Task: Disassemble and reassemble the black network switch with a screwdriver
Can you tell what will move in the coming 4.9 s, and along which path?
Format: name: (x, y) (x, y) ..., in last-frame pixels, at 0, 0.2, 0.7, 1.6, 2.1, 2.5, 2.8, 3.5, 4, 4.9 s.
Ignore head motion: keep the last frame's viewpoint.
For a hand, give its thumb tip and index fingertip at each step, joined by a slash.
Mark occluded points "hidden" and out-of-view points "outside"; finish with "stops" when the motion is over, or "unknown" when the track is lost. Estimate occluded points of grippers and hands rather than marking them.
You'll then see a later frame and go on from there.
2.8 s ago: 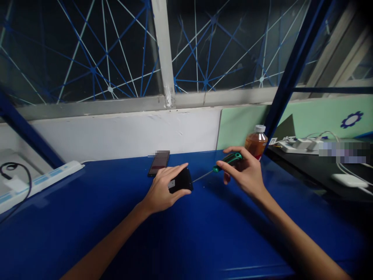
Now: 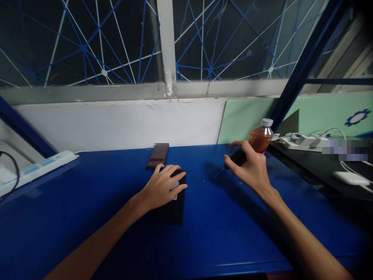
black network switch: (173, 198) (173, 198) (181, 195) (172, 196) stops
green and black screwdriver: (233, 160) (233, 161) (234, 160) (234, 160) (227, 163) (225, 164) (223, 165) (221, 167) (222, 167) (229, 163)
left hand: (185, 184)/(188, 175) (184, 183)/(185, 174) (186, 185)/(186, 180) (181, 176)/(180, 179) (193, 192)/(196, 187) (193, 188)/(194, 188) (191, 189)/(193, 188) (193, 191)/(192, 190) (192, 191)/(194, 191) (196, 223)/(199, 180)
right hand: (227, 156)/(230, 149) (227, 156)/(230, 148) (229, 155)/(232, 148) (226, 156)/(232, 149) (219, 159)/(226, 152) (217, 160)/(224, 153) (215, 163)/(222, 155) (213, 165)/(218, 157) (212, 167)/(218, 157) (220, 160)/(226, 152)

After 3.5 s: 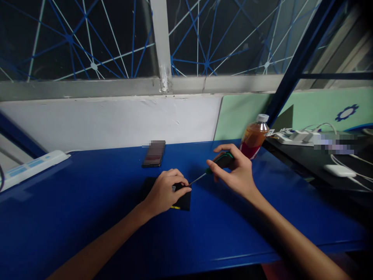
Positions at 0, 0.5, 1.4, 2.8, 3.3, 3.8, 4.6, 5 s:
black network switch: (168, 194) (169, 193) (169, 194) (171, 184) (171, 184) (172, 184) (168, 179) (166, 184)
green and black screwdriver: (218, 163) (218, 164) (225, 159) (230, 156) (227, 153) (227, 154) (223, 155) (219, 165)
left hand: (190, 188)/(189, 187) (189, 188)/(191, 188) (194, 220)/(196, 177) (192, 200)/(190, 161) (192, 198)/(189, 161) (193, 200)/(189, 160) (189, 191)/(185, 157) (190, 195)/(188, 162)
right hand: (209, 162)/(215, 153) (209, 163)/(215, 153) (216, 157)/(223, 149) (224, 150)/(235, 144) (232, 150)/(236, 139) (230, 148)/(235, 140) (223, 150)/(227, 146) (216, 159)/(222, 169)

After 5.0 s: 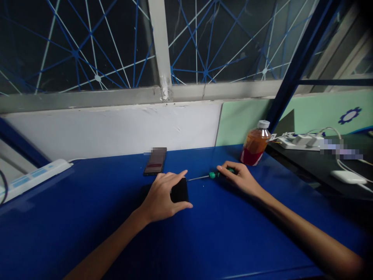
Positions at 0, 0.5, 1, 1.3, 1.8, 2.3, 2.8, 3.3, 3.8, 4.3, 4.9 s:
right hand: (218, 167)/(225, 177) (216, 173)/(217, 173) (217, 176)/(218, 176) (213, 169)/(216, 167) (216, 176)/(219, 173) (219, 176)/(220, 171) (218, 176)/(220, 172) (218, 177)/(218, 171) (218, 175)/(220, 174) (218, 176)/(220, 177) (219, 179)/(217, 178)

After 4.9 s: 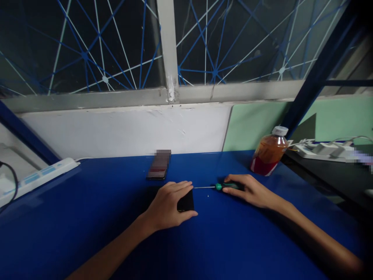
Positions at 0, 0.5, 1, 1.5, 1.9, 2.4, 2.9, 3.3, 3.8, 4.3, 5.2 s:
green and black screwdriver: (227, 187) (229, 188) (229, 190) (228, 189) (236, 188) (243, 188) (235, 198) (237, 194) (236, 195) (234, 196) (235, 198)
tiny silver screw: (208, 196) (208, 196) (208, 196) (208, 196) (208, 196) (210, 194) (198, 206) (198, 198) (198, 200) (198, 199) (200, 206)
left hand: (197, 215)/(197, 185) (196, 214)/(197, 186) (197, 215)/(197, 188) (197, 212)/(196, 179) (198, 215)/(199, 181) (199, 217)/(203, 194) (200, 208)/(200, 208) (197, 203)/(202, 201) (199, 203)/(203, 199) (200, 202)/(204, 199) (196, 219)/(200, 190)
right hand: (226, 189)/(225, 188) (226, 194)/(228, 189) (227, 193)/(226, 196) (221, 191)/(221, 192) (229, 191)/(229, 193) (237, 193)/(236, 192) (230, 203)/(228, 203) (229, 198)/(230, 198) (228, 199)/(229, 200) (227, 200)/(227, 200) (230, 204)/(227, 205)

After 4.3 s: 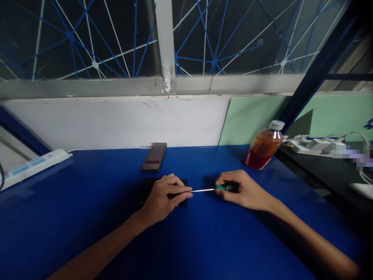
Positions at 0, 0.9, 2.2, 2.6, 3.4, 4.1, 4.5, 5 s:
left hand: (192, 194)/(196, 191) (188, 210)/(194, 183) (190, 203)/(191, 183) stops
right hand: (219, 192)/(219, 193) (222, 196)/(219, 197) (218, 192)/(225, 198) (220, 197)/(226, 200) (219, 203)/(221, 193) (220, 205)/(225, 194) (218, 197)/(222, 200) (219, 192)/(223, 199)

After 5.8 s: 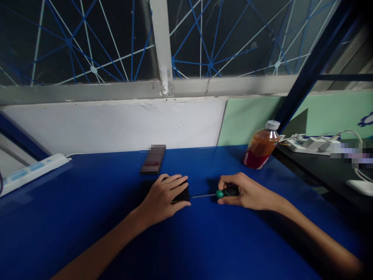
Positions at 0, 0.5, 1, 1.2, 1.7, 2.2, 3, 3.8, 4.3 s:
left hand: (189, 204)/(192, 184) (190, 204)/(192, 184) (190, 204)/(192, 183) (190, 204)/(192, 184) (189, 206)/(191, 188) (190, 213)/(194, 181) stops
right hand: (219, 203)/(222, 195) (218, 205)/(220, 194) (218, 206)/(218, 193) (218, 203)/(221, 196) (217, 191)/(227, 198) (214, 186)/(219, 194) (213, 192)/(219, 191) (215, 188)/(219, 192) (214, 192)/(219, 190)

